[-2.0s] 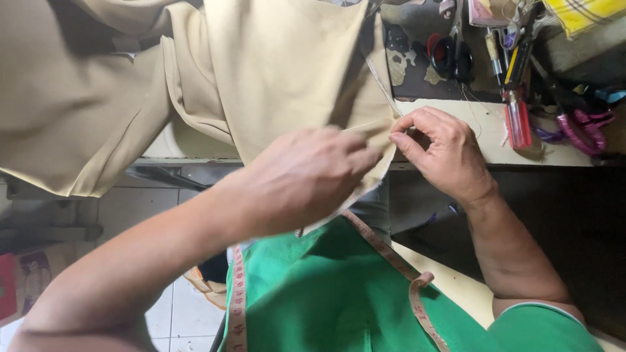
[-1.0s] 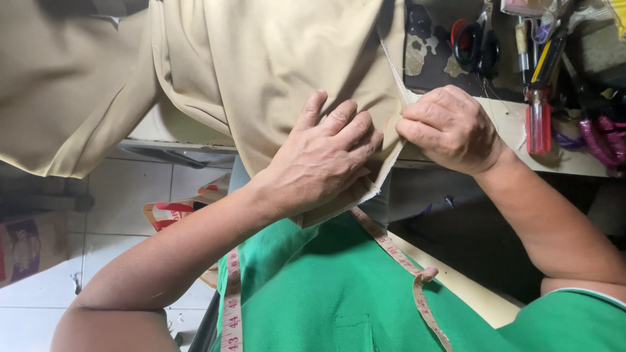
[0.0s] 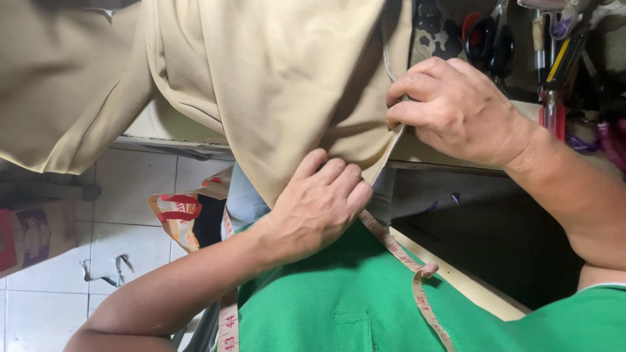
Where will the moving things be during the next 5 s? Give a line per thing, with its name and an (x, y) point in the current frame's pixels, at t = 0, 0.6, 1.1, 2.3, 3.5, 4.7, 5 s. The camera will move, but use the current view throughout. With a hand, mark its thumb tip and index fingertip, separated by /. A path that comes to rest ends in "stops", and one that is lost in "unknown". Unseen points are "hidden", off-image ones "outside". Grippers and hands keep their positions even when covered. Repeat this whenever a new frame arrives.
beige trousers: (210, 68) (216, 69) (233, 54) (228, 53) (227, 52) (224, 52) (216, 48)
left hand: (355, 187)/(351, 197) (369, 167)/(384, 158) (362, 122)/(392, 116) (372, 131)/(386, 117) (373, 124)/(405, 105) (363, 157)/(392, 132) (377, 165)/(406, 137)
right hand: (410, 106)/(391, 117) (409, 126)/(403, 124) (425, 131)/(416, 133) (397, 150)/(407, 120) (369, 168)/(381, 134) (393, 164)/(378, 158) (406, 163)/(395, 162)

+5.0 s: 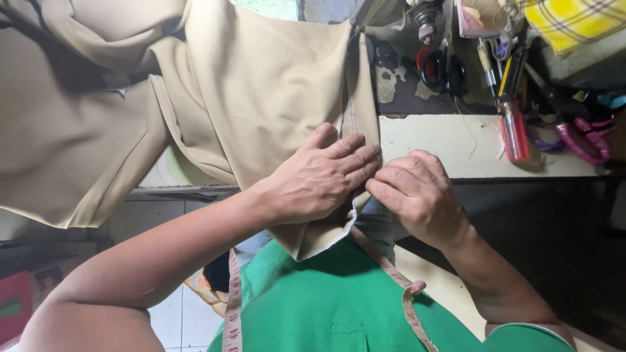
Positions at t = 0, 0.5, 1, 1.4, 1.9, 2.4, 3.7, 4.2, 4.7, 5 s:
beige trousers: (205, 108) (194, 103) (190, 105) (192, 100) (188, 101) (190, 93) (194, 84) (194, 78) (195, 69) (197, 67)
left hand: (355, 186)/(377, 159) (362, 194)/(363, 174) (353, 193)/(367, 165) (363, 190)/(372, 153) (357, 191)/(370, 154) (357, 190)/(373, 157) (358, 172)/(374, 131) (361, 156)/(375, 114) (360, 138)/(372, 99) (358, 131)/(371, 87)
right hand: (377, 182)/(369, 182) (288, 118)/(269, 85) (323, 98)/(304, 74) (253, 76)/(232, 59) (343, 97)/(338, 77) (348, 118)/(342, 82) (353, 97)/(345, 71) (363, 87)/(347, 67) (374, 77)/(351, 65) (375, 70)/(358, 58)

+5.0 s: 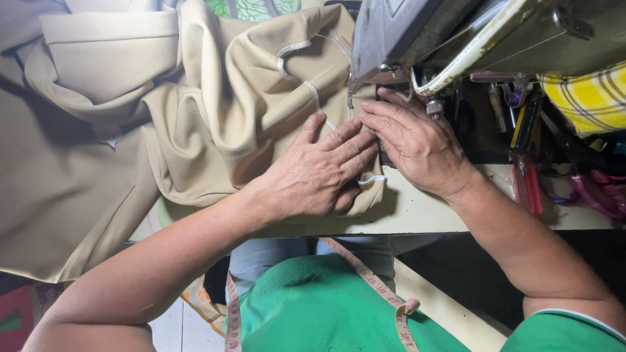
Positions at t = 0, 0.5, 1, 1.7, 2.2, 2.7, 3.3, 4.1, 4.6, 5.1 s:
beige trousers: (191, 125) (186, 121) (145, 141) (144, 172) (202, 130) (203, 159) (225, 192) (218, 165) stops
left hand: (361, 188)/(376, 144) (355, 176)/(371, 137) (268, 95)/(264, 63) (149, 199)/(180, 124) (123, 63)/(131, 76) (112, 178)/(106, 165) (233, 128)/(230, 128) (333, 280)/(340, 228) (339, 230)/(338, 220) (304, 183)/(302, 191)
right hand: (380, 126)/(362, 114) (374, 131)/(362, 106) (352, 146)/(337, 125) (290, 295)/(286, 281) (369, 311)/(363, 300) (313, 281)/(319, 286) (342, 302)/(317, 270) (401, 209)/(394, 195) (378, 189)/(396, 188) (382, 183)/(394, 177)

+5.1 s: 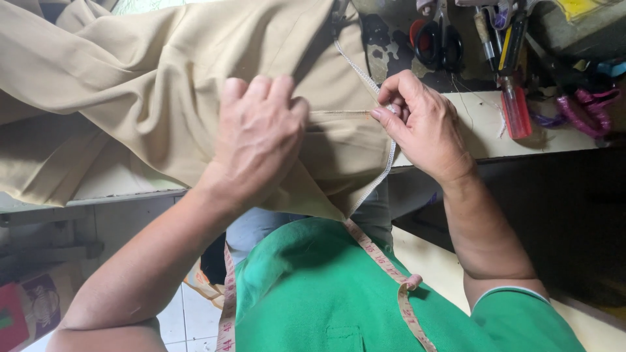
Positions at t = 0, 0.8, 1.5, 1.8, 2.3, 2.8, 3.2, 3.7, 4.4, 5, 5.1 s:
beige trousers: (196, 96) (196, 97) (195, 93) (194, 94) (194, 95) (195, 93) (194, 94) (190, 92) (186, 98) stops
left hand: (295, 112)/(293, 121) (343, 144)/(353, 125) (344, 140)/(353, 124) (344, 140)/(354, 123) (343, 140)/(356, 123) (354, 137)/(352, 129) (347, 141)/(346, 131) (352, 136)/(354, 121) (331, 177)/(343, 175) (355, 180)/(368, 172) (357, 181)/(365, 180)
right hand: (375, 111)/(387, 102) (386, 114)/(396, 110) (397, 121)/(394, 115) (396, 127)/(389, 114) (395, 127)/(386, 116) (399, 125)/(388, 115) (378, 101)/(369, 109) (375, 98)/(367, 111) (362, 100)/(371, 112) stops

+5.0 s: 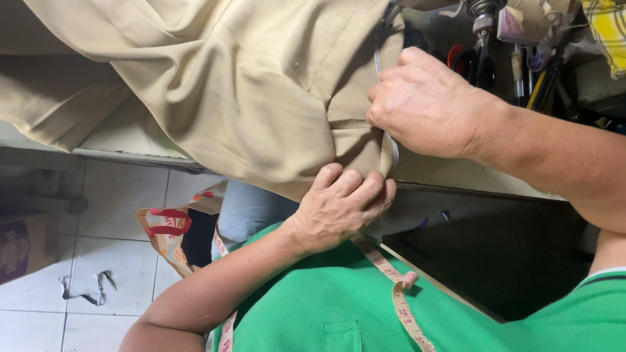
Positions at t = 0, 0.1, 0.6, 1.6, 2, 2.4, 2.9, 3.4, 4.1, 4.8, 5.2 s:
beige trousers: (223, 76) (222, 74) (225, 73) (226, 72) (226, 72) (226, 73) (231, 75) (232, 77) (227, 76) (234, 80) (241, 81)
left hand: (375, 188)/(390, 183) (378, 190)/(385, 190) (365, 188)/(380, 185) (364, 146)/(349, 131) (363, 152)/(369, 145) (362, 157)/(368, 145) (368, 161)/(368, 149) (365, 175)/(377, 163) (385, 176)/(382, 170) (387, 185)/(385, 185) (363, 156)/(353, 128)
right hand: (397, 113)/(396, 130) (397, 112)/(399, 129) (399, 112)/(394, 127) (386, 102)/(361, 94) (390, 108)/(367, 96) (400, 127)/(377, 106) (392, 135)/(381, 120) (399, 124)/(383, 124) (388, 147)/(383, 144) (393, 158)/(382, 149) (403, 153)/(386, 146)

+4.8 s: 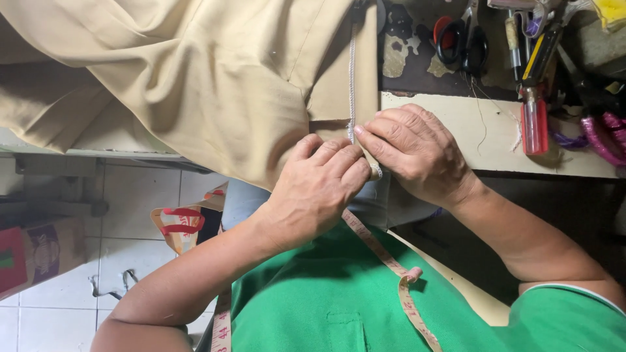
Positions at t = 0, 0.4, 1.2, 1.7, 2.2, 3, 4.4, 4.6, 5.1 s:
beige trousers: (198, 73) (204, 73) (201, 72) (202, 72) (207, 69) (209, 68) (182, 65) stops
left hand: (361, 169)/(361, 169) (337, 141)/(326, 114) (334, 161)/(344, 146) (343, 150)/(344, 150) (346, 153)/(342, 154) (358, 171)/(359, 137) (364, 196)/(369, 131) (365, 197)/(367, 133) (360, 203)/(367, 133)
right hand: (368, 141)/(357, 133) (377, 135)/(359, 129) (375, 136)/(359, 127) (375, 138)/(359, 126) (374, 131)/(357, 124) (378, 147)/(369, 145) (289, 75)/(250, 70) (226, 46)/(226, 51) (345, 67)/(346, 56)

